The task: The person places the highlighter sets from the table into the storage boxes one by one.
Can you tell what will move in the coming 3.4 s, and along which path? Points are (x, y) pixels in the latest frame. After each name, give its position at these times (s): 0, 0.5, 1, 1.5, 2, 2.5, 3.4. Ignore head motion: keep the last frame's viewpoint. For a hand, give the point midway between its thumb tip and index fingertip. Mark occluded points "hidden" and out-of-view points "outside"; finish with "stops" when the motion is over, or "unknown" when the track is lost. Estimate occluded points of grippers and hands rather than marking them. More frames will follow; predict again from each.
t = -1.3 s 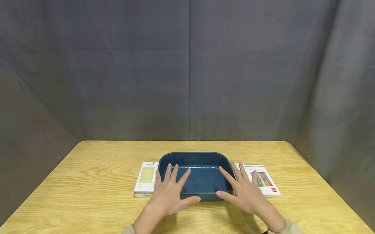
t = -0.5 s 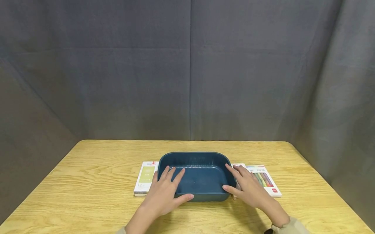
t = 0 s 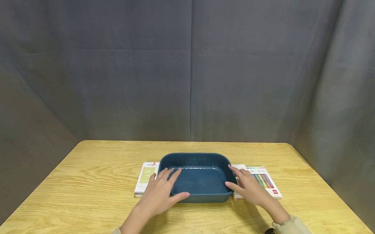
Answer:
left hand: (186, 176) (182, 175) (178, 174) (174, 172) (167, 169) (162, 165) (153, 162)

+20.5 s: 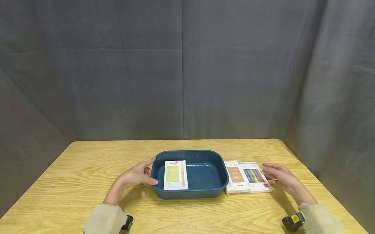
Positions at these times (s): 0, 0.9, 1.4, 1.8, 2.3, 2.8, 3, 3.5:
white box of multicolored highlighters: (254, 177) (255, 176) (255, 174) (255, 174) (257, 173) (260, 169) (261, 165) (258, 160)
right hand: (259, 164) (258, 164) (259, 165) (259, 163) (261, 165) (265, 161) (265, 160) (264, 156)

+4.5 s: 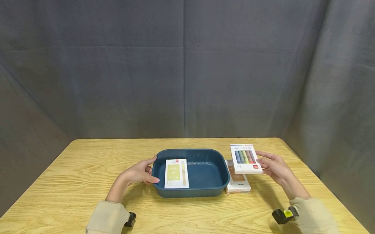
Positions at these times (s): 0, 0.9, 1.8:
white box of multicolored highlighters: (246, 159) (231, 159) (220, 163)
right hand: (252, 154) (240, 153) (230, 156)

